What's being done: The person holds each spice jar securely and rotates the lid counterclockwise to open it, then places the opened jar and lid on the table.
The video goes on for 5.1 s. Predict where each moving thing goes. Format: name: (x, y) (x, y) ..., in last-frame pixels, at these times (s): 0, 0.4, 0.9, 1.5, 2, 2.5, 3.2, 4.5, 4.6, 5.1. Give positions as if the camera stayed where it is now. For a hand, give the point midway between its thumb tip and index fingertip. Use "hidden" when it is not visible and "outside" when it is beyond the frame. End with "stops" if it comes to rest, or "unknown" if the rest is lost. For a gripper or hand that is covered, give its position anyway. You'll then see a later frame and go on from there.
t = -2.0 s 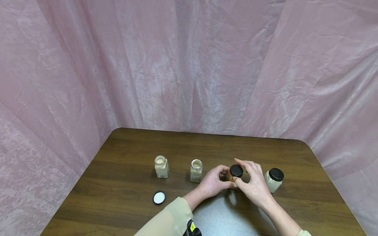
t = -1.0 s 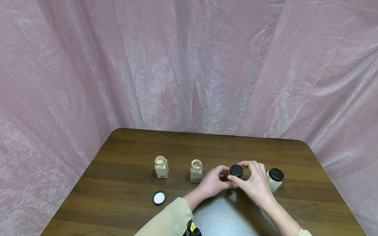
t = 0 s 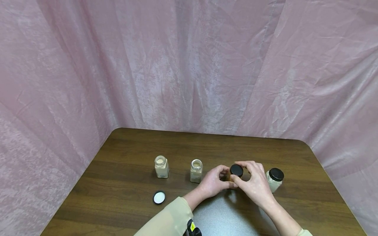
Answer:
black lid of the orange spice jar: (236, 170) (236, 170) (237, 170) (241, 166) (247, 170) (250, 177) (250, 191) (234, 207) stops
right hand: (231, 170) (232, 170) (232, 169) (236, 165) (242, 169) (246, 177) (244, 189) (230, 204) stops

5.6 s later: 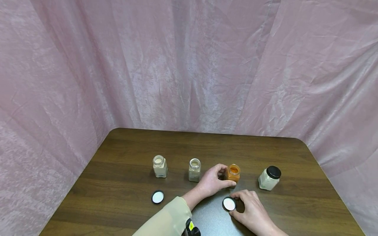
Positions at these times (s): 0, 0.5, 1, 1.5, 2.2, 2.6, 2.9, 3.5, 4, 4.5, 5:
left hand: (230, 176) (230, 175) (231, 168) (233, 160) (262, 177) (268, 180) (266, 175) (267, 174) (269, 176) stops
right hand: (228, 204) (229, 203) (239, 197) (256, 183) (278, 163) (277, 165) (271, 165) (268, 167) stops

